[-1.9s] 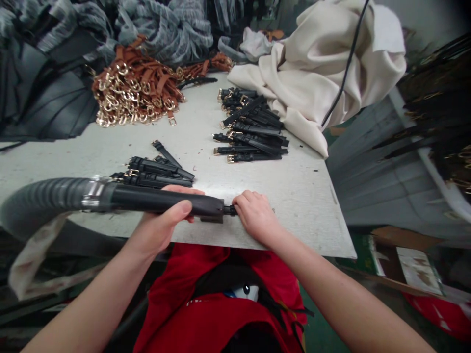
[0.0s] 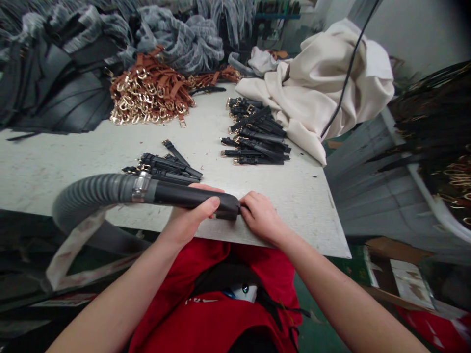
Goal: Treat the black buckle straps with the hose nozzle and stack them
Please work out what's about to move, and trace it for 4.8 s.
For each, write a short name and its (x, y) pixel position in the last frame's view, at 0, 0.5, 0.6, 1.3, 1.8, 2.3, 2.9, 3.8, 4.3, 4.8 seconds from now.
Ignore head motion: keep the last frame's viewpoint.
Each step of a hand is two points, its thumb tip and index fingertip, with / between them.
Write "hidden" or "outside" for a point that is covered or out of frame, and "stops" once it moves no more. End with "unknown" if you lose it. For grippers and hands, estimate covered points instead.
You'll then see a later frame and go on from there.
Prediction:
black hose nozzle with gray ribbed hose: (193, 198) (181, 193) (159, 199) (119, 238) (122, 243) (130, 245) (142, 241) (169, 227) (192, 221) (166, 234)
black strap with gold buckle: (241, 207) (238, 209) (235, 208) (236, 224) (235, 224) (236, 226) (237, 225) (237, 225) (244, 219) (240, 225)
left hand: (210, 199)/(210, 193) (203, 191)/(201, 187) (182, 192)/(181, 189) (145, 229)/(152, 220) (149, 237)/(156, 227) (156, 240)/(164, 229) (169, 236)/(172, 225) (211, 221)/(209, 214) (209, 216)/(207, 210) (180, 230)/(180, 225)
right hand: (241, 207)/(236, 207) (239, 207)/(236, 206) (238, 207)/(236, 207) (235, 227)/(233, 223) (234, 228)/(232, 226) (235, 227)/(230, 226) (241, 223)/(232, 218) (242, 222)/(233, 209) stops

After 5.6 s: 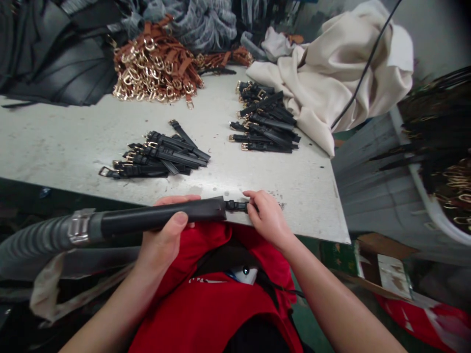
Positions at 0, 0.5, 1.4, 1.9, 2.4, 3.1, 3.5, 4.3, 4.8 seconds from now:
black hose nozzle with gray ribbed hose: (160, 216) (184, 208) (142, 215) (175, 198) (138, 201) (184, 198) (211, 197) (199, 197) (150, 206)
black strap with gold buckle: (245, 207) (250, 205) (245, 208) (246, 207) (244, 206) (253, 211) (260, 212) (260, 210) (243, 206)
left hand: (194, 210)/(191, 202) (202, 205)/(199, 197) (169, 211)/(173, 203) (207, 197)/(206, 192) (160, 192)/(165, 189) (212, 193)/(208, 191) (241, 199)/(238, 193) (222, 193)/(219, 188) (173, 201)/(176, 194)
right hand: (250, 204)/(242, 196) (251, 203)/(243, 197) (255, 209)/(253, 210) (252, 209)/(248, 212) (254, 208)/(255, 206) (264, 212)/(260, 212) (271, 213)/(260, 211) (274, 211)/(267, 198) (248, 210)/(242, 205)

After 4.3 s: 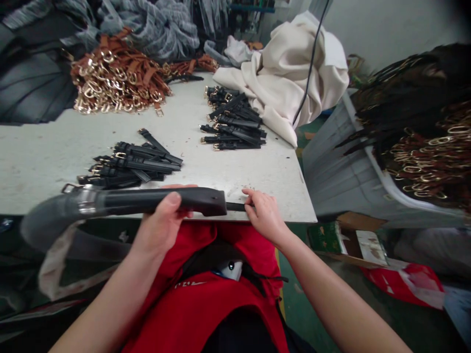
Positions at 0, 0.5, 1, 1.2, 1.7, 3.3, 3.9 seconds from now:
black hose nozzle with gray ribbed hose: (163, 200) (111, 215) (111, 193) (84, 211) (81, 221) (73, 243) (87, 257)
black strap with gold buckle: (237, 207) (219, 205) (219, 204) (218, 200) (217, 194) hidden hidden
black strap with gold buckle: (153, 141) (153, 141) (153, 141) (153, 141) (153, 141) (166, 144) (233, 192)
left hand: (185, 193)/(186, 190) (135, 207)/(142, 201) (118, 184)/(130, 182) (107, 202)/(118, 194) (102, 211)/(115, 204) (81, 235)/(99, 226) (103, 246)/(123, 232)
right hand: (249, 206)/(242, 195) (223, 208)/(218, 205) (222, 206)/(218, 204) (224, 199)/(220, 200) (216, 202)/(212, 198) (190, 150)/(186, 149) (225, 193)/(222, 185)

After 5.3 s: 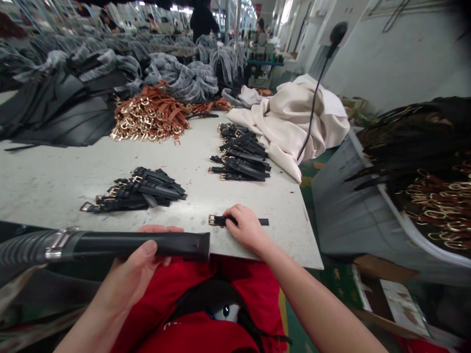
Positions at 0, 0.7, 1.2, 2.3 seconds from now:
black hose nozzle with gray ribbed hose: (141, 244) (136, 240) (129, 242) (172, 223)
black strap with gold buckle: (237, 222) (227, 219) (224, 219) (234, 220)
left hand: (156, 240)/(164, 232) (154, 236)/(161, 230) (147, 237)/(157, 232) (194, 219)/(192, 215)

